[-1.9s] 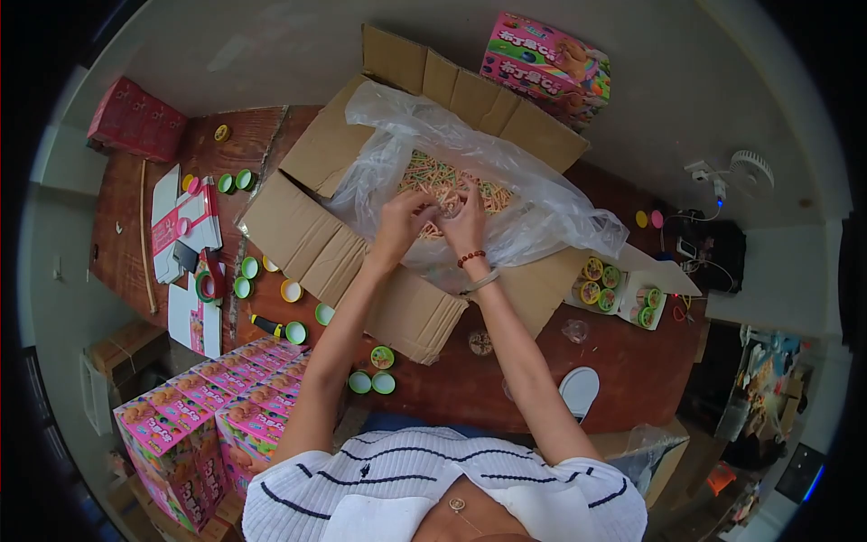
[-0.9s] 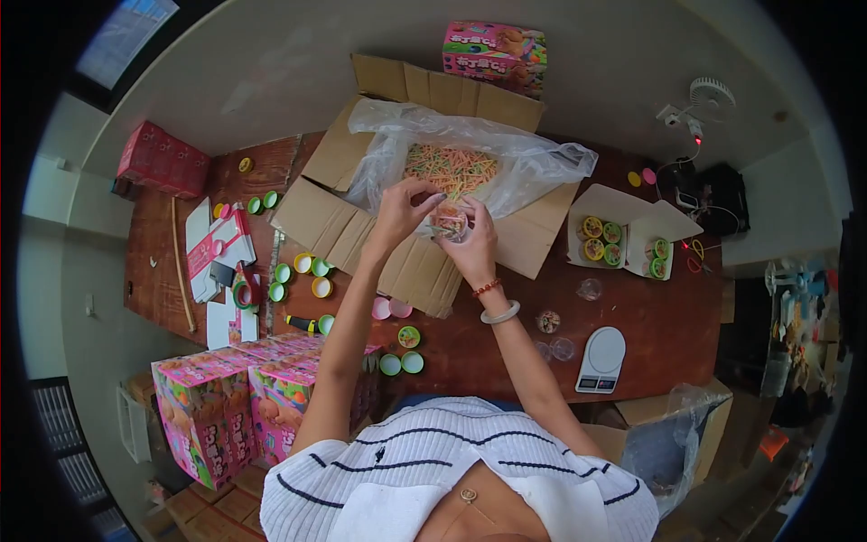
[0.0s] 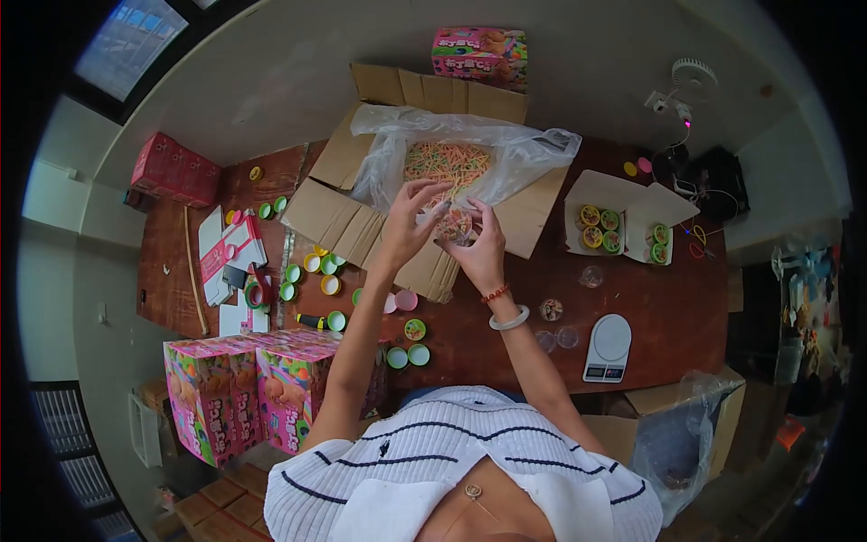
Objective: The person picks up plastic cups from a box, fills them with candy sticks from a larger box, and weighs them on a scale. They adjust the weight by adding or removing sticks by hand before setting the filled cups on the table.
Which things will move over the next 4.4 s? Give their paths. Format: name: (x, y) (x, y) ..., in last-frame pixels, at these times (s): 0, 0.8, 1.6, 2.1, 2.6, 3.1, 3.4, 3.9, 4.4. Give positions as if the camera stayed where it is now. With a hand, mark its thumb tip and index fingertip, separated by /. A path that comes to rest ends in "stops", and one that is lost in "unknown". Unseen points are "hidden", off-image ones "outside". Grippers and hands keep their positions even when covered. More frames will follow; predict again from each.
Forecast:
clear plastic cup: (455, 225) (563, 366) (564, 347) stops
clear plastic cup: (568, 337) (568, 337) (587, 319) (475, 184) (499, 142) (464, 175) (449, 174) (446, 173) (462, 167)
handful of colorful candy sticks: hidden hidden hidden hidden hidden (431, 160) (413, 157) (428, 155) (459, 160)
left hand: (446, 207)/(448, 184) (435, 248)/(442, 235) (403, 173)/(392, 164) (418, 158)/(416, 157) (424, 159)/(432, 133) (427, 165)/(429, 153) (427, 160)/(428, 156) (443, 165)/(438, 154) (421, 193)/(432, 161)
right hand: (439, 237)/(469, 199) (548, 367)/(566, 353) (578, 324)/(599, 312) (464, 185)/(483, 161) (481, 141)/(502, 133) (456, 162)/(463, 160) (439, 173)/(448, 161) (424, 177)/(439, 154) (439, 167)/(462, 154)

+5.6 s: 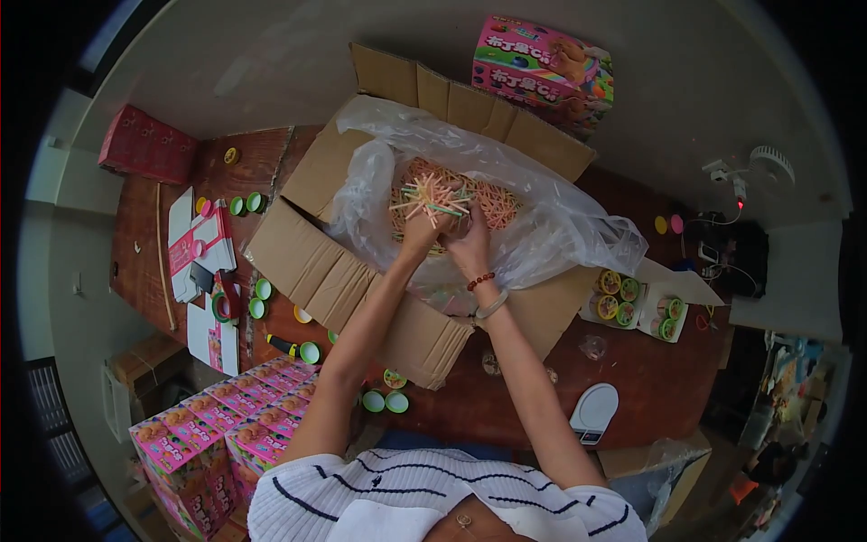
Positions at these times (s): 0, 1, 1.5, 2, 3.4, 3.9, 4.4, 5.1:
clear plastic cup: (457, 221) (444, 219) (443, 225) (447, 224) (437, 233) (443, 235) (447, 236) (451, 237)
handful of colorful candy sticks: (432, 198) (444, 213) (443, 218) (446, 217) hidden hidden hidden hidden
left hand: (451, 212)/(449, 201) (417, 190)/(442, 185) (428, 203)/(442, 192) (432, 228)/(433, 203) (433, 217)/(436, 205) (433, 220)/(436, 213) (431, 223)/(436, 213) (434, 238)/(439, 224)
right hand: (432, 227)/(455, 200) (428, 229)/(459, 191) (429, 237)/(453, 203) (430, 231)/(453, 208) (444, 239)/(443, 215) (444, 234)/(447, 226) (450, 231)/(450, 222) (451, 230)/(453, 224)

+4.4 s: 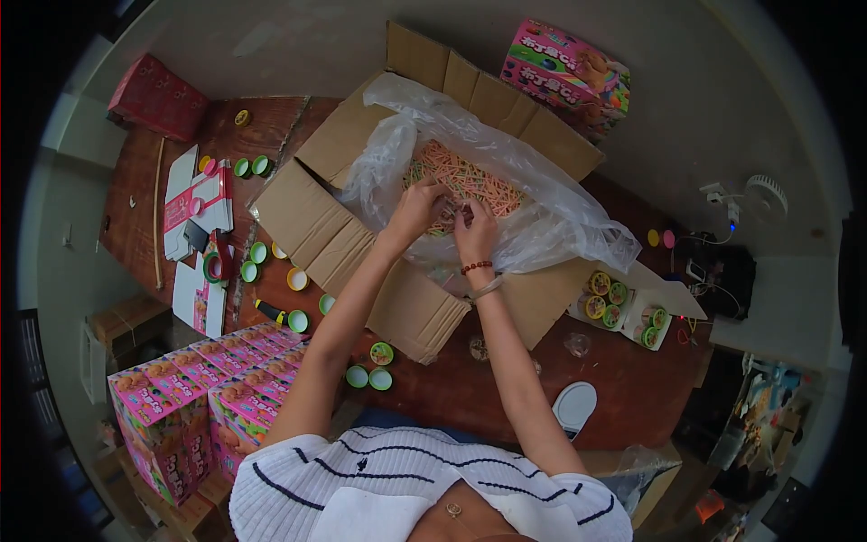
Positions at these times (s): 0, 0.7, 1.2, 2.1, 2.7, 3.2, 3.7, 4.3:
clear plastic cup: (457, 214) (460, 215) (449, 213) (444, 224) (568, 384) (563, 381) stops
clear plastic cup: (577, 344) (577, 344) (577, 344) (577, 344) (577, 344) (576, 344) (600, 376) (472, 212)
handful of colorful candy sticks: hidden hidden hidden hidden hidden hidden (478, 197) (441, 169)
left hand: (442, 200)/(448, 192) (442, 215)/(449, 203) (432, 203)/(433, 195) (442, 236)/(452, 221) (412, 232)/(421, 223) (433, 220)/(444, 185) (463, 199)/(485, 179) (456, 190)/(456, 188)
right hand: (458, 211)/(460, 202) (460, 210)/(462, 204) (462, 201)/(465, 197) (435, 223)/(455, 191) (556, 382)/(578, 377) (569, 339)/(590, 331) (590, 382)/(624, 370) (453, 217)/(474, 199)

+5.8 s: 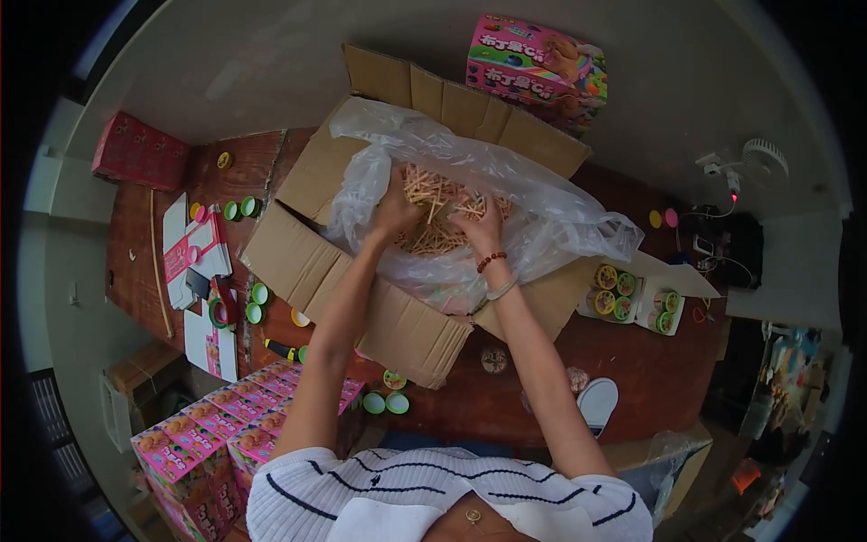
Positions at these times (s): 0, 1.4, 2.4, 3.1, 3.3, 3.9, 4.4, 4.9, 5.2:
clear plastic cup: (471, 211) (462, 209) (420, 259) (439, 260) (435, 248) (451, 251) (470, 282) (481, 278) (586, 401)
handful of colorful candy sticks: (425, 191) (461, 203) hidden hidden hidden hidden hidden hidden hidden
left hand: (429, 207)/(416, 171) (461, 225)/(451, 184) (438, 274)/(419, 238) (449, 275)/(438, 237) (446, 268)/(437, 228) (468, 265)/(467, 234) (481, 292)/(487, 256) (390, 185)/(398, 193) (399, 222)/(396, 235)
right hand: (450, 216)/(475, 193) (447, 231)/(470, 200) (577, 424)/(570, 431) (587, 425)/(585, 427) (578, 436)/(574, 441) (607, 426)/(614, 421) (457, 299)/(494, 266) (465, 286)/(504, 270) (568, 414)/(609, 394)

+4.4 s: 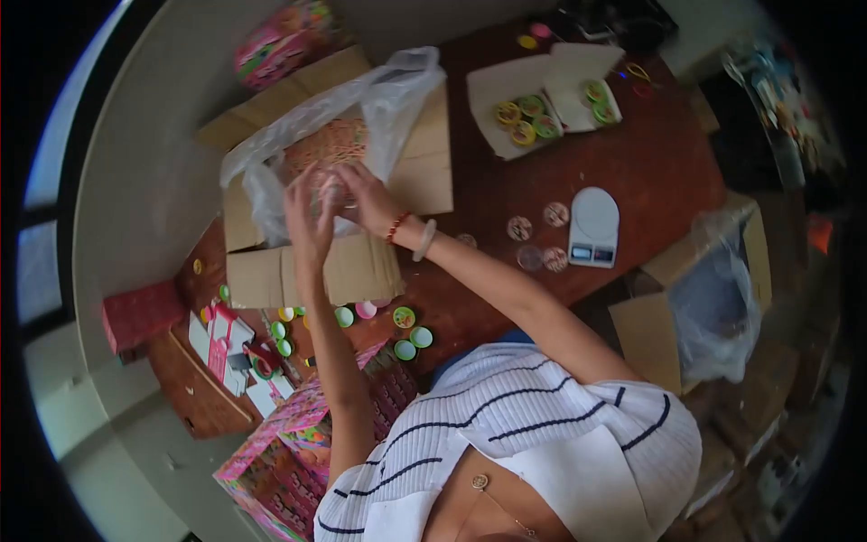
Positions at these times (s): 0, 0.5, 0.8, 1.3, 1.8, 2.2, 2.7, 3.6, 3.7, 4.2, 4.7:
clear plastic cup: (327, 192) (341, 185) (486, 206) (605, 218) (603, 216) (603, 216) (604, 217) (551, 222) (539, 216) (451, 189) (346, 174)
left hand: (330, 191)/(314, 169) (270, 183)/(276, 183) (301, 200)/(306, 210) (291, 213)/(293, 202) (299, 211)/(302, 209) (299, 187)/(297, 179) (585, 211)/(584, 202) (548, 225)/(548, 210) (536, 229)/(537, 204) (326, 194)/(331, 178) (304, 188)/(299, 185)
right hand: (331, 210)/(330, 170) (334, 198)/(344, 167) (471, 228)/(494, 183) (592, 221)/(617, 205) (623, 271)/(638, 269) (626, 256)/(637, 249) (602, 224)/(618, 202) (546, 230)/(562, 196) (535, 230)/(547, 191) (432, 209)/(432, 156) (334, 196)/(321, 159)

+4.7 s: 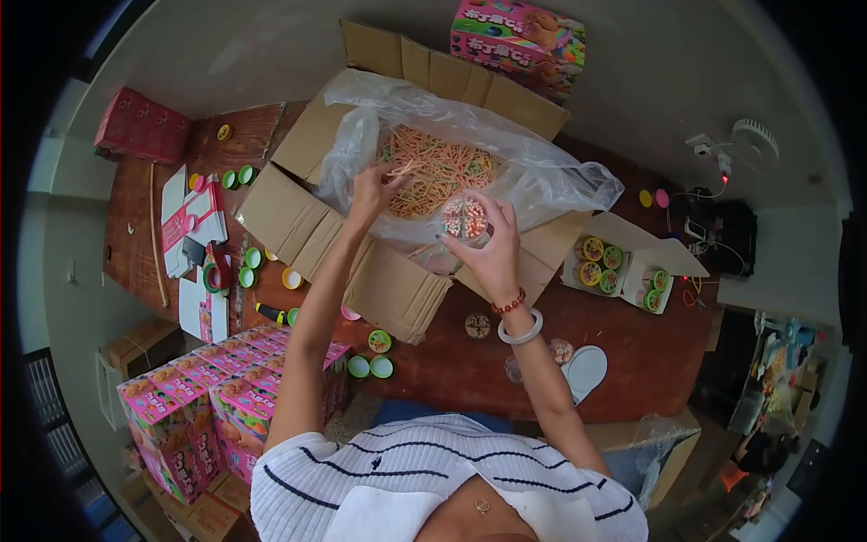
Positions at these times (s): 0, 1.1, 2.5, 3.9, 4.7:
clear plastic cup: (466, 218) (452, 197) (449, 184) (591, 384) (597, 376)
few thin candy sticks: (402, 169) (409, 172) (431, 177) hidden hidden
left hand: (402, 177)/(398, 169) (409, 178)/(417, 168) (426, 189)/(426, 178) (444, 314)/(448, 297) (497, 381)/(506, 369)
right hand: (448, 238)/(469, 194) (434, 210)/(453, 175) (431, 194)/(453, 161) (582, 388)/(603, 381) (563, 423)/(575, 422)

